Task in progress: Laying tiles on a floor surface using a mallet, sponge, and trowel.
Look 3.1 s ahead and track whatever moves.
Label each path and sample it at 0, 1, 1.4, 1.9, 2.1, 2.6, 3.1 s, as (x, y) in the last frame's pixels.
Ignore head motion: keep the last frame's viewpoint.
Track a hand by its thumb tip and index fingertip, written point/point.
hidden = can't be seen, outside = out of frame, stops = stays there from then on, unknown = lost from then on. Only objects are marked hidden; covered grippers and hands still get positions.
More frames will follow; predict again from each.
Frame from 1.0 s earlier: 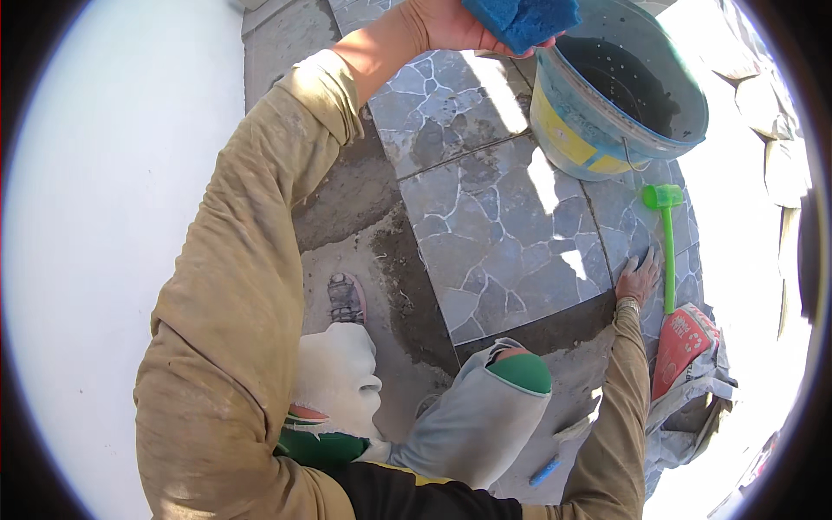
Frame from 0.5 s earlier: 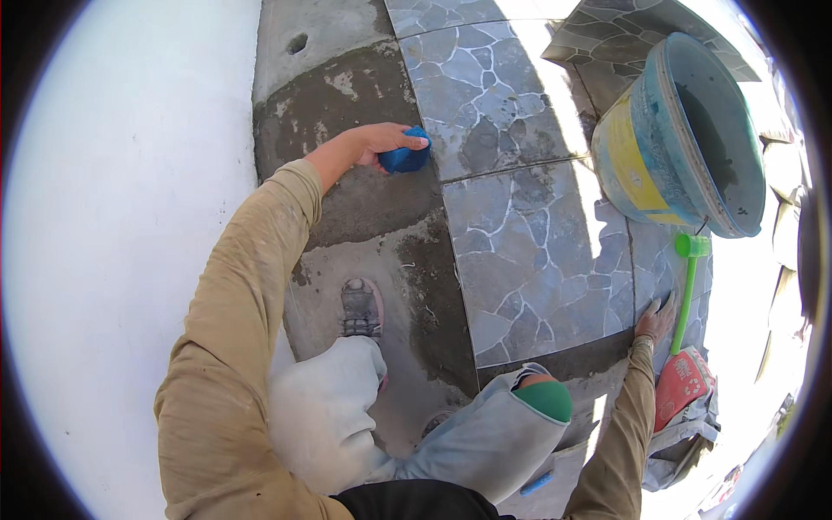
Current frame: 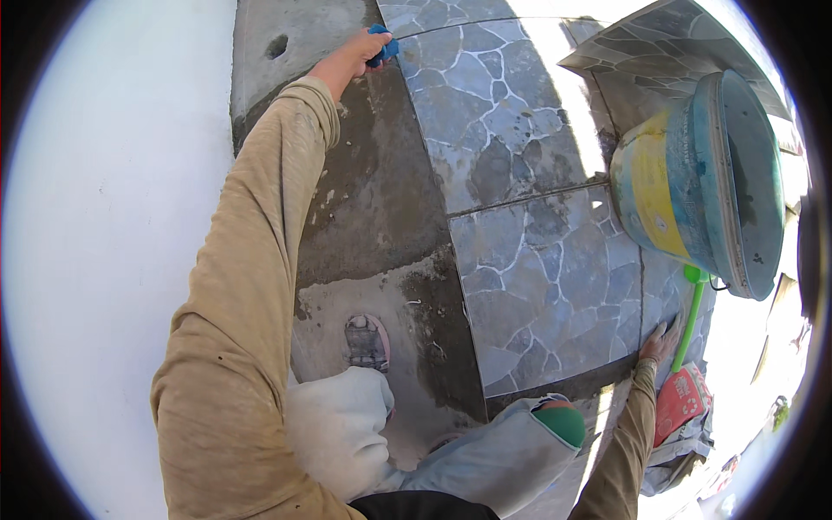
blue sponge: (381, 45) (257, 108) (771, 224) (736, 197) (724, 190) (531, 157) (331, 116)
left hand: (394, 36)/(390, 37) (256, 88)/(266, 83) (766, 238)/(770, 195) (689, 189)/(681, 182) (740, 188)/(730, 180) (541, 97)/(568, 143) (332, 94)/(332, 111)

